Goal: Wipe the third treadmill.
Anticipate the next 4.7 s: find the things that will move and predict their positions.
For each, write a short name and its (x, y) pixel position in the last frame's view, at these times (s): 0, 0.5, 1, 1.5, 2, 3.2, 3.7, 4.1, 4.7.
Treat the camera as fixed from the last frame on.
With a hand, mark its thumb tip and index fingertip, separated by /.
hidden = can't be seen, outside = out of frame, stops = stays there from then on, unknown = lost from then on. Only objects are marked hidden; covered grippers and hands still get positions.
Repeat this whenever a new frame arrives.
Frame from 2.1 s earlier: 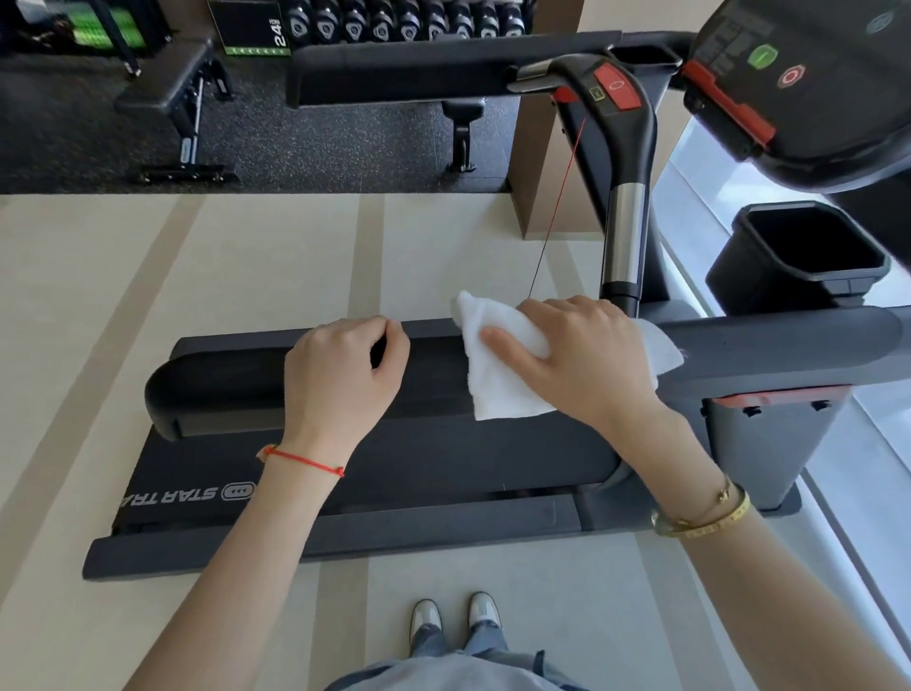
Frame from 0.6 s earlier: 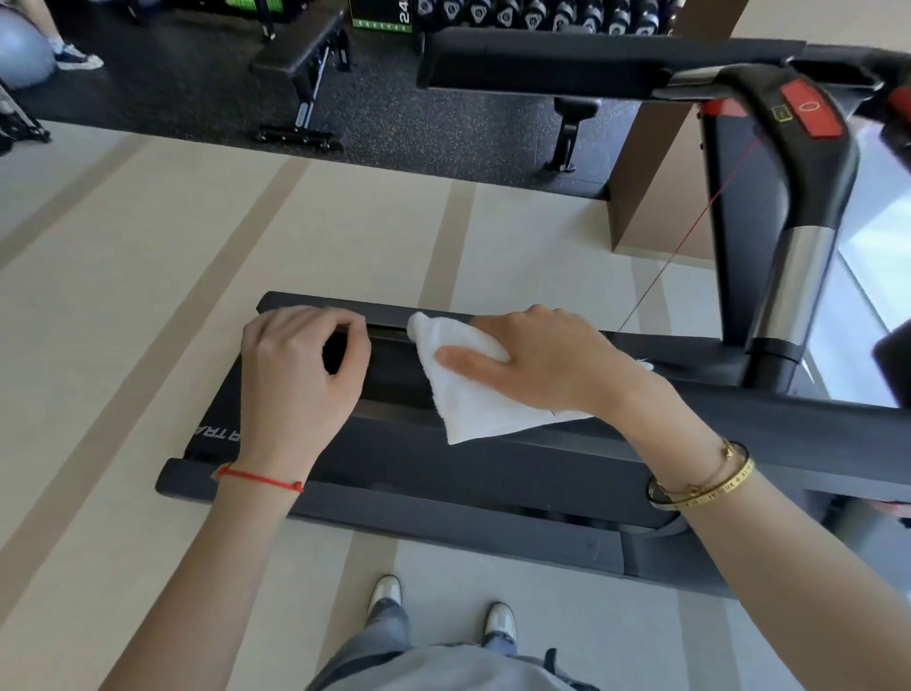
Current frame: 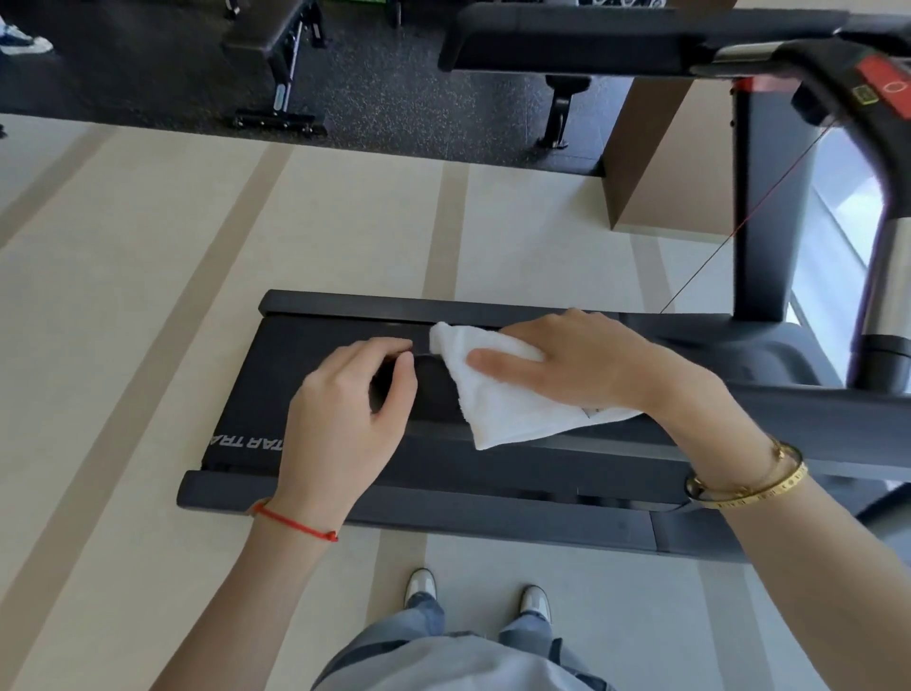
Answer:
white cleaning cloth: (515, 388) (512, 387) (589, 396) (755, 416) (852, 435) outside outside outside outside
left hand: (401, 355)/(409, 347) (410, 351)/(420, 355) (493, 346)/(476, 382) (648, 365)/(634, 386) (763, 388)/(746, 401) outside/(888, 411) (910, 412)/(877, 408) outside outside
right hand: (474, 352)/(512, 377) (465, 347)/(523, 377) (553, 371)/(604, 391) (729, 387)/(761, 387) (812, 426)/(857, 384) outside outside outside outside

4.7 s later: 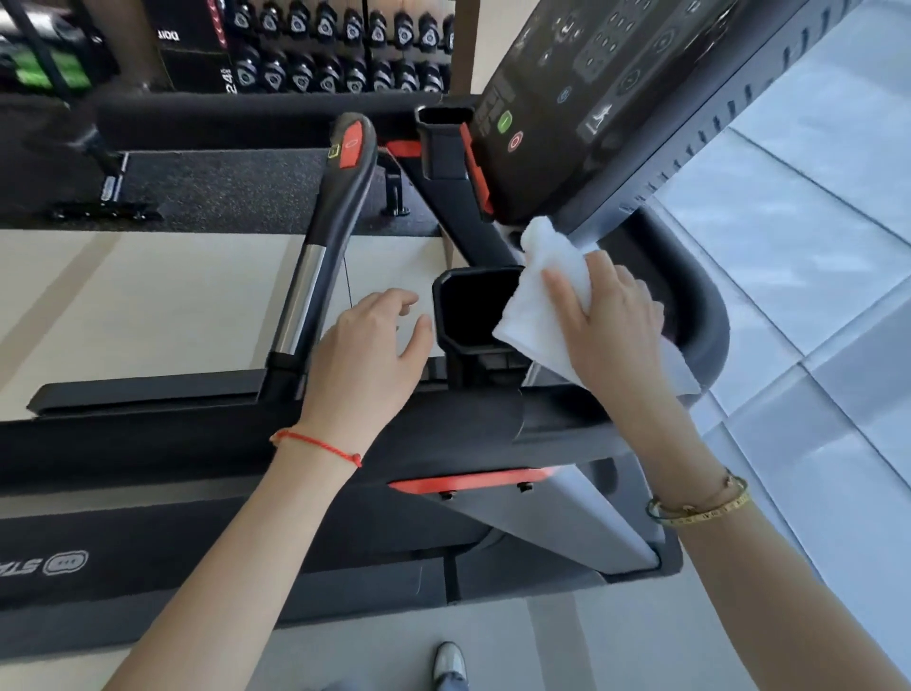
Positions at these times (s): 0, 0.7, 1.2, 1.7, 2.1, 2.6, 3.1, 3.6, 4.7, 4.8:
white cleaning cloth: (564, 311) (540, 317) (499, 301) (507, 302) (525, 306) (531, 311) (474, 302) (499, 294) (532, 308) (531, 305)
left hand: (423, 314)/(415, 298) (445, 308)/(432, 288) (445, 307)/(439, 290) (450, 306)/(446, 287) (450, 306)/(444, 286) (447, 305)/(436, 286) (447, 301)/(440, 295) (449, 303)/(443, 286) stops
right hand: (555, 269)/(578, 289) (520, 299)/(540, 291) (484, 282)/(473, 251) (494, 283)/(493, 252) (505, 282)/(526, 275) (507, 291)/(535, 279) (444, 279)/(439, 259) (486, 276)/(509, 260) (535, 289)/(552, 292) (548, 288)/(546, 276)

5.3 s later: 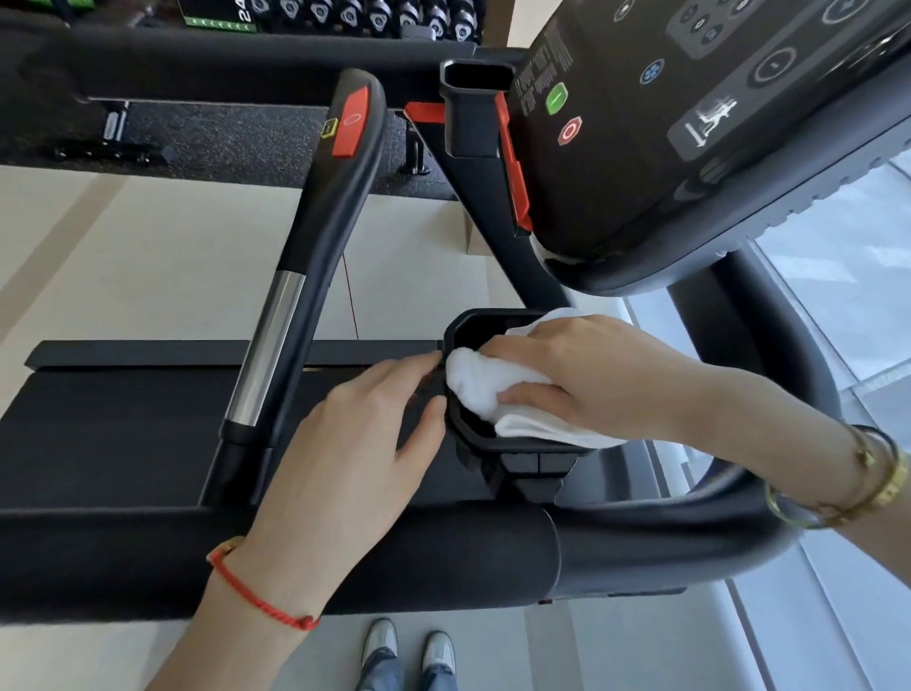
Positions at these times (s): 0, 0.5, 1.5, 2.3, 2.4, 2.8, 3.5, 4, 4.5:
white cleaning cloth: (521, 382) (524, 386) (518, 383) (525, 391) (529, 389) (541, 392) (568, 425) (567, 407) (547, 356)
left hand: (443, 398)/(448, 348) (449, 380)/(448, 332) (466, 361)/(455, 304) (474, 352)/(471, 307) (473, 355)/(469, 306) (470, 362)/(461, 308) (466, 380)/(463, 330) (467, 379)/(463, 351) (468, 378)/(458, 354)
right hand: (492, 388)/(475, 354) (504, 395)/(471, 358) (496, 384)/(467, 383) (491, 411)/(545, 396) (499, 402)/(550, 398) (527, 397)/(533, 405) (564, 436)/(561, 397) (581, 419)/(575, 386) (547, 367)/(566, 292)

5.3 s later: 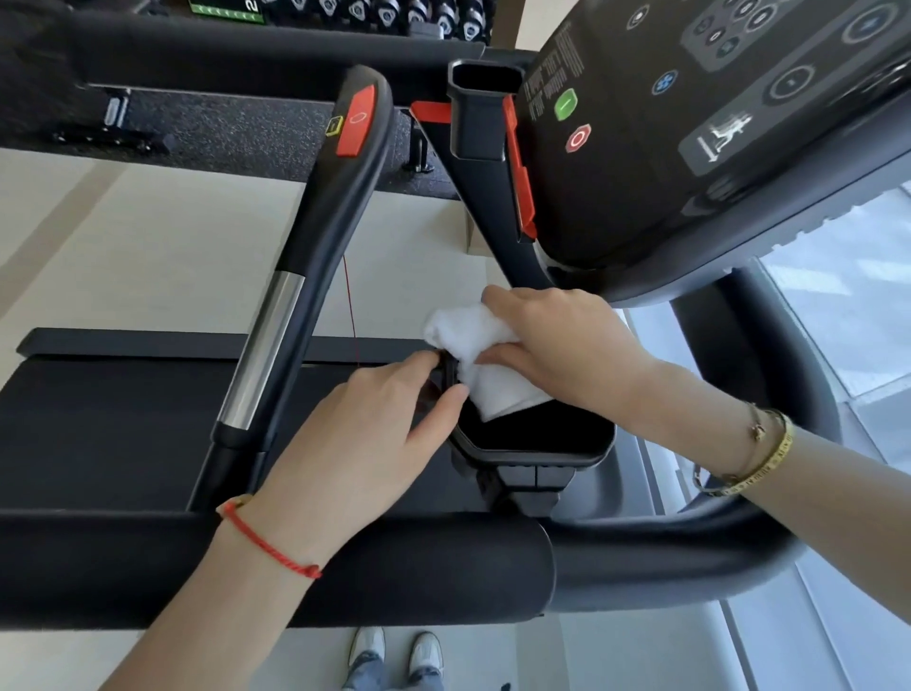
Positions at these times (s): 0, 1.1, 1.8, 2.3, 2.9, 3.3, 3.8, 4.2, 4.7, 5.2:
white cleaning cloth: (490, 359) (548, 359) (521, 439) (479, 447) (445, 388) (459, 445) (451, 607) (561, 594) (492, 579) (166, 585)
left hand: (463, 386)/(445, 383) (465, 390)/(454, 354) (419, 391)/(435, 354) (385, 390)/(419, 345) (361, 430)/(389, 377) (342, 491)/(377, 432) (319, 534)/(345, 496) (329, 580)/(340, 512) (212, 590)/(224, 524) outside
right hand: (464, 341)/(492, 306) (541, 349)/(576, 337) (537, 454)/(534, 412) (451, 456)/(509, 452) (429, 354)/(470, 392) (438, 433)/(499, 458) (473, 623)/(465, 595) (544, 636)/(561, 530) (436, 610)/(481, 513) (52, 625)/(214, 505)

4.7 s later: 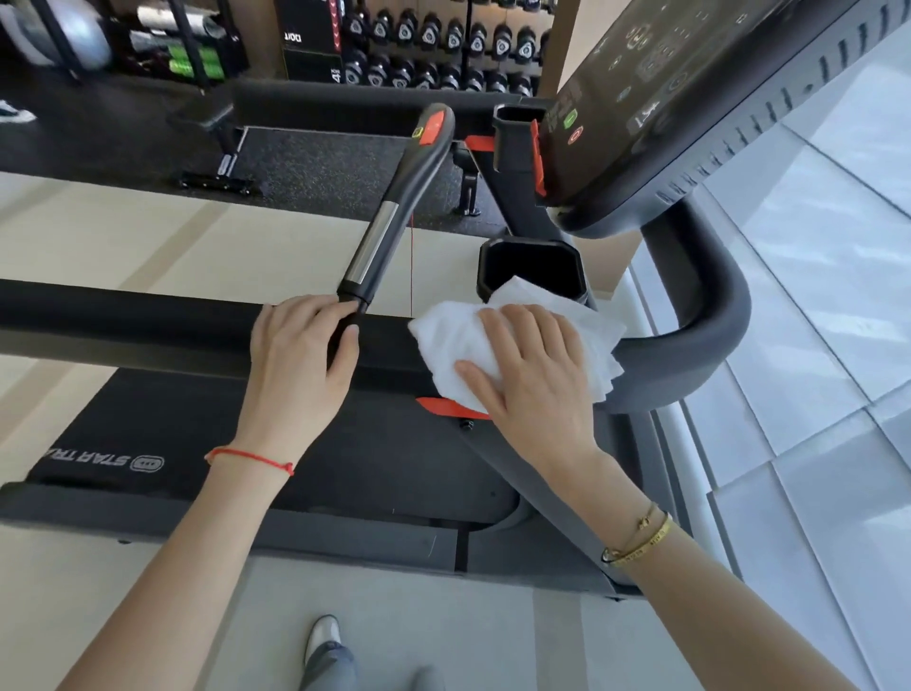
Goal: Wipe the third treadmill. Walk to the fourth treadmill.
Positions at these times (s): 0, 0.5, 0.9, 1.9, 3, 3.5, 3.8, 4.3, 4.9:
white cleaning cloth: (498, 348) (318, 338) (152, 314) outside outside outside outside outside outside
left hand: (346, 331)/(350, 311) (207, 312)/(215, 300) (52, 297)/(73, 283) outside outside outside outside outside outside
right hand: (465, 348)/(495, 319) (271, 332)/(341, 311) (93, 310)/(183, 291) outside outside outside outside outside outside

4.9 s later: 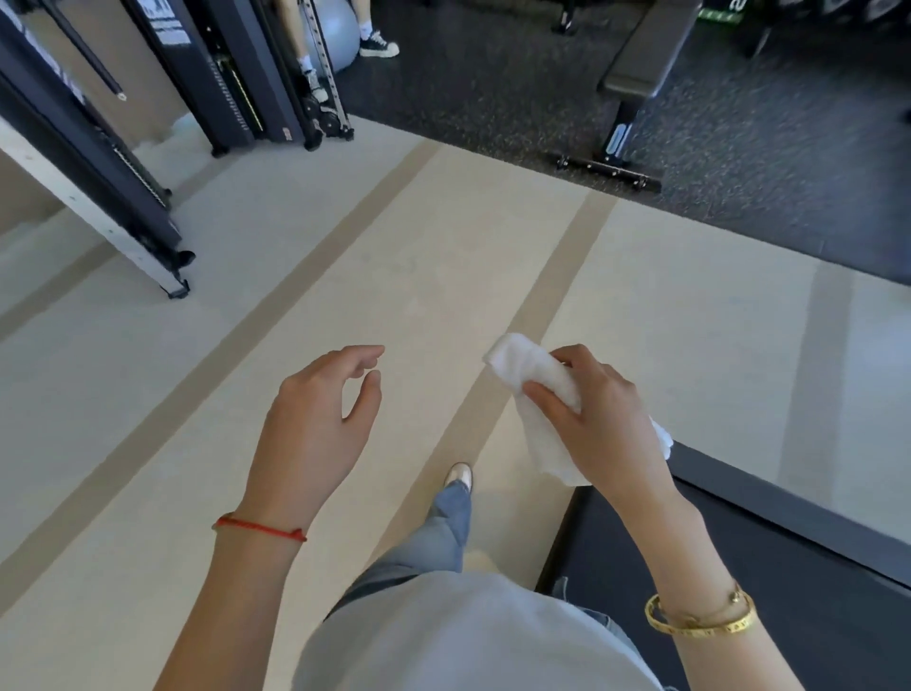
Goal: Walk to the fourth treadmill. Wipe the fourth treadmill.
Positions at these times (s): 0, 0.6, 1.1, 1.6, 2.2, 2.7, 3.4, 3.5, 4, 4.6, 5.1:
white cleaning cloth: (555, 405) (655, 218) (821, 122) outside outside outside outside outside outside outside outside
left hand: (370, 381)/(382, 356) (545, 135)/(559, 130) (725, 48)/(739, 47) (877, 13)/(889, 16) outside outside outside outside outside outside outside
right hand: (531, 383)/(549, 373) (650, 193)/(662, 203) (822, 101)/(833, 112) outside outside outside outside outside outside outside outside

